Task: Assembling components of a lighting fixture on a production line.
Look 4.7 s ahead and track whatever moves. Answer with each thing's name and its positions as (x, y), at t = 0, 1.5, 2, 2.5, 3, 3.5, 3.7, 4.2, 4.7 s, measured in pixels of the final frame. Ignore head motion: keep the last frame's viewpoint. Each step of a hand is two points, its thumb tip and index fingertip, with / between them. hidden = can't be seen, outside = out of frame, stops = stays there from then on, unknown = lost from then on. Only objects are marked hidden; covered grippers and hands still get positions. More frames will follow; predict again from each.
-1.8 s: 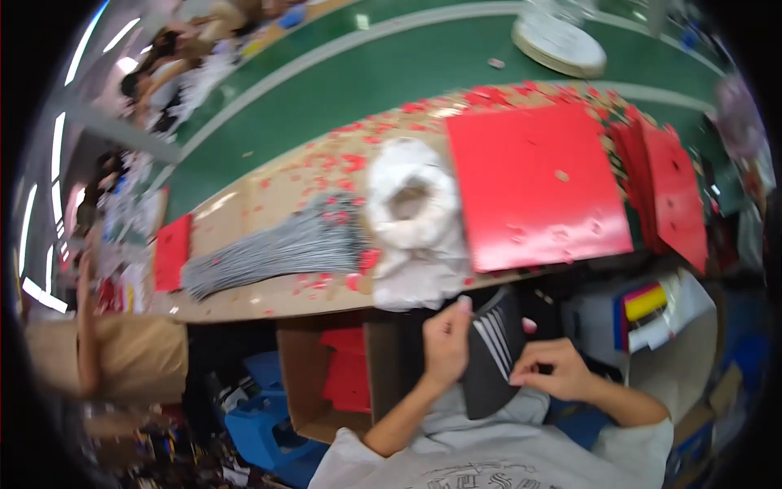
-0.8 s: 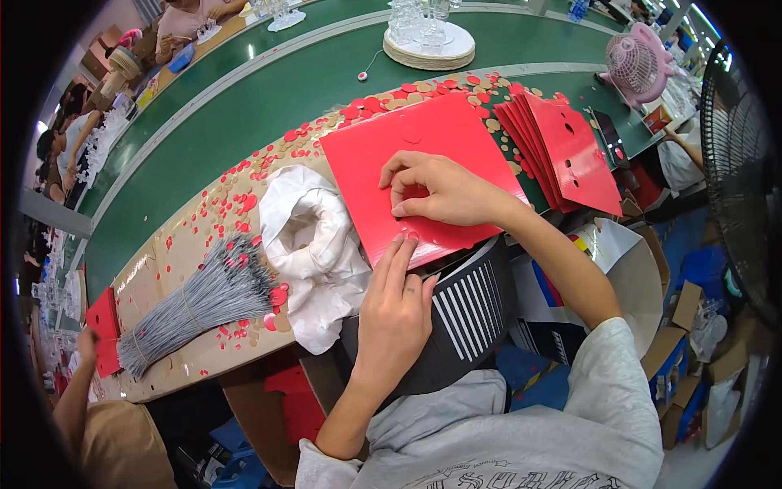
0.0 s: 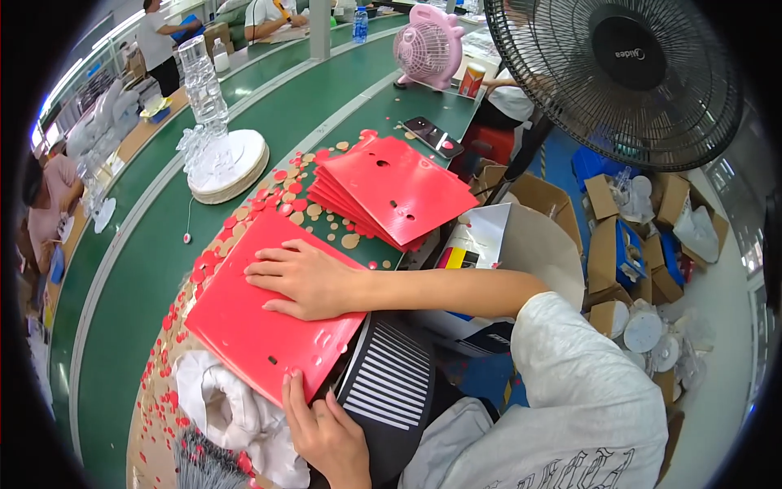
black slotted plastic bin piece: (386, 389) (382, 394) (380, 395) (383, 403) (387, 413) (411, 426) (412, 435) (456, 430) (465, 431)
red and brown punched cardboard sheet: (279, 306) (270, 317) (277, 316) (255, 319) (251, 356) (366, 151) (399, 178) (398, 191) (405, 192)
left hand: (325, 397)/(325, 405) (335, 384)/(334, 397) (340, 382)/(331, 390) (345, 371)/(338, 380) (344, 377)/(334, 382) (353, 431)/(361, 429) (347, 433)/(357, 433) (422, 404)/(419, 417) (451, 418)/(436, 416)
right hand: (269, 310)/(250, 279) (257, 255)/(249, 216) (260, 260)/(242, 230) (246, 231)/(226, 216) (246, 231)/(223, 214) (349, 111)/(325, 99) (385, 145)/(366, 132) (374, 164)/(360, 156) (373, 165)/(365, 156)

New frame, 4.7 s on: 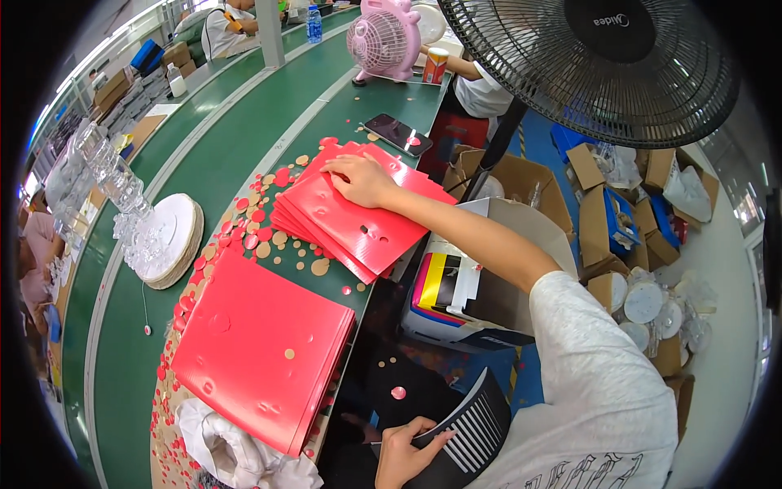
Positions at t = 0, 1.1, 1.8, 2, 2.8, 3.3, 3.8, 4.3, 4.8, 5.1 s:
black slotted plastic bin piece: (467, 438) outside outside (188, 486) (188, 484) outside stops
crystal lamp with round white base: (153, 230) (153, 230) (153, 230) (143, 248) (131, 259) hidden hidden outside (120, 481) (106, 444)
right hand: (334, 178)/(325, 169) (347, 156)/(339, 149) (114, 185)/(105, 130) (76, 179)/(80, 124) (72, 201)/(71, 156) unknown

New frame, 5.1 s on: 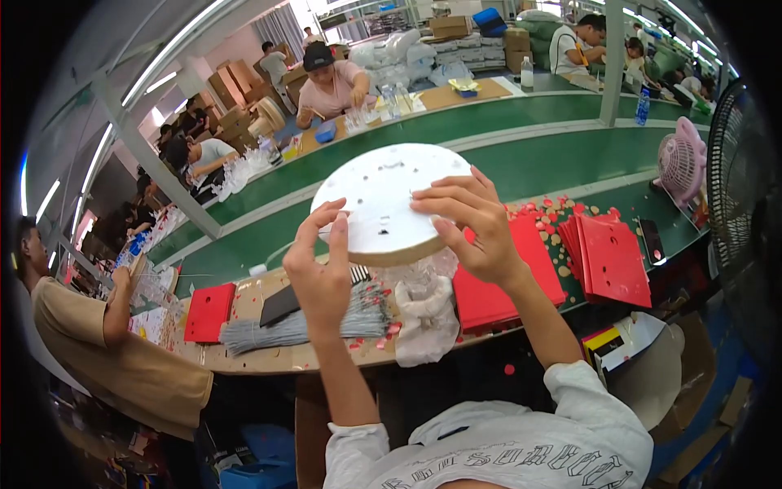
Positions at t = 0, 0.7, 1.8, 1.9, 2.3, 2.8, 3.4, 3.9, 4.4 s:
red and brown punched cardboard sheet: (612, 258) (612, 258) (612, 258) (612, 258) (614, 260) (608, 258) (595, 80) (384, 188) (384, 182)
crystal lamp with round white base: (395, 210) (401, 206) (402, 212) (408, 211) (412, 202) (408, 200) (392, 202) (399, 240) (393, 235)
left hand: (340, 220)/(340, 217) (332, 222)/(336, 230) (314, 212)/(316, 255) (317, 208)/(319, 252) (313, 195)/(321, 236) (310, 197)/(323, 234) (316, 200)/(333, 239) (303, 229)/(320, 238) (285, 223)/(315, 250)
right hand: (433, 219)/(420, 207) (393, 264)/(367, 213) (547, 212)/(568, 190) (576, 225)/(598, 215) (576, 272)/(605, 261) (582, 269)/(600, 258) (656, 107)/(651, 102) (458, 168)/(449, 155) (456, 166)/(444, 161)

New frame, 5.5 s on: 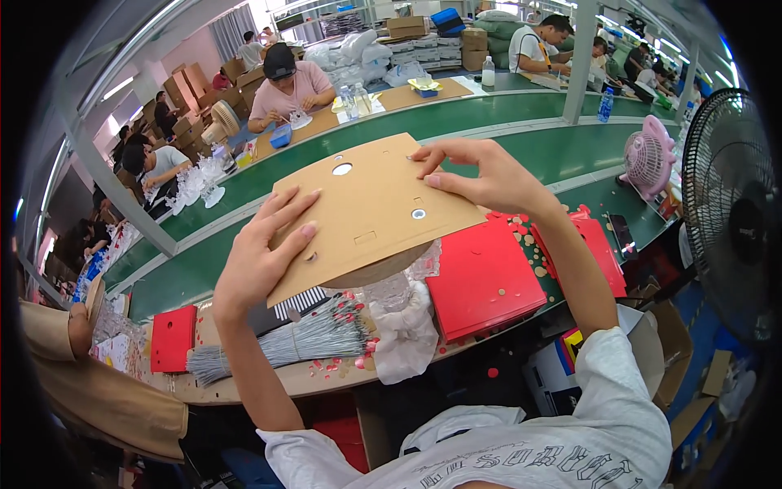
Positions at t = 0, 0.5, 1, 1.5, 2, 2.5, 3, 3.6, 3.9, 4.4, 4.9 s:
red and brown punched cardboard sheet: (367, 214) (352, 214) (354, 218) (356, 215) (372, 209) (378, 213) (369, 206) (331, 231) (337, 248) (345, 232) (361, 225)
left hand: (309, 231)/(310, 195) (293, 206)/(289, 181) (300, 203)/(304, 177) (295, 194)/(295, 184) (318, 183)/(318, 171) (336, 272)/(326, 219) (329, 271)/(341, 217) (374, 250)/(334, 209) (390, 250)/(368, 221) (386, 246)/(373, 203) (402, 246)/(386, 201)
right hand: (430, 178)/(420, 170) (408, 179)/(389, 163) (409, 175)/(390, 160) (418, 176)/(411, 166) (427, 176)/(406, 168) (443, 194)/(425, 176) (442, 225)/(427, 210) (518, 172)/(509, 165) (364, 356)/(356, 344) (362, 344)/(366, 343) (377, 334)/(377, 331)

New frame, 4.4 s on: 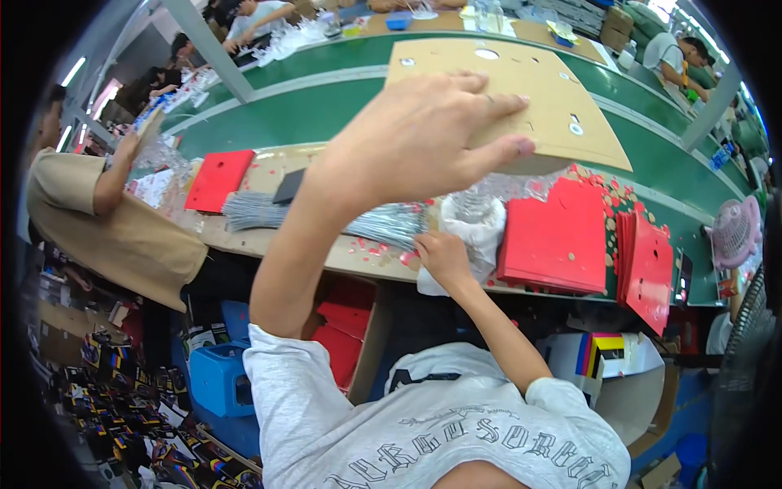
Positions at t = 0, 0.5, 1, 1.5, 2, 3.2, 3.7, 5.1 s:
red and brown punched cardboard sheet: (507, 100) (519, 106) (521, 106) (523, 98) (509, 99) (508, 98) (507, 95) (506, 107)
crystal lamp with round white base: (513, 178) (513, 178) (513, 178) (513, 178) (513, 178) hidden hidden (501, 194)
thin silver twist-tie wire: hidden (406, 229) (575, 227) (573, 188) (563, 127) (679, 108) (683, 112) (561, 104)
left hand: (518, 147)/(515, 100) (533, 155)/(528, 106) (521, 173)/(517, 107) (515, 178)/(555, 129) (489, 188)/(540, 129) (483, 199)/(542, 130) (484, 197)/(538, 129) (541, 121)/(536, 113)
right hand: (416, 243)/(420, 244) (438, 239)/(439, 237) (652, 219)/(647, 213) unknown

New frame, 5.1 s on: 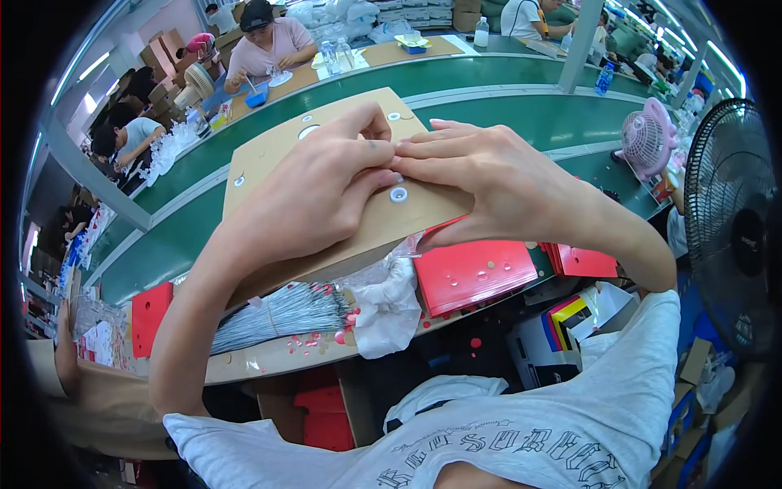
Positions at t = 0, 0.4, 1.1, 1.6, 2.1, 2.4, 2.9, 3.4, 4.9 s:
red and brown punched cardboard sheet: (342, 183) (352, 185) (325, 197) (320, 202) (323, 205) (324, 204) (327, 199) (334, 196) (360, 181)
crystal lamp with round white base: (379, 263) (381, 261) (379, 274) (373, 270) (366, 280) (368, 277) (365, 279) (367, 277) (358, 277)
thin silver twist-tie wire: (397, 149) (355, 190) (312, 181) (500, 154) (529, 138) (521, 133) (513, 131) (513, 140) (502, 156)
left hand: (382, 179)/(375, 172) (286, 202)/(275, 205) (292, 296)/(288, 218) (304, 283)/(280, 246) (307, 279)/(282, 255) (316, 276)/(289, 252) (322, 270)/(294, 246) (322, 269)/(292, 246) (290, 219)/(285, 220)
right hand: (426, 235)/(397, 162) (450, 236)/(408, 158) (335, 180)/(315, 171) (329, 200)/(305, 196) (346, 220)/(320, 225) (356, 228)/(324, 223) (369, 226)/(311, 224) (374, 220)/(329, 218) (368, 262)/(338, 214)

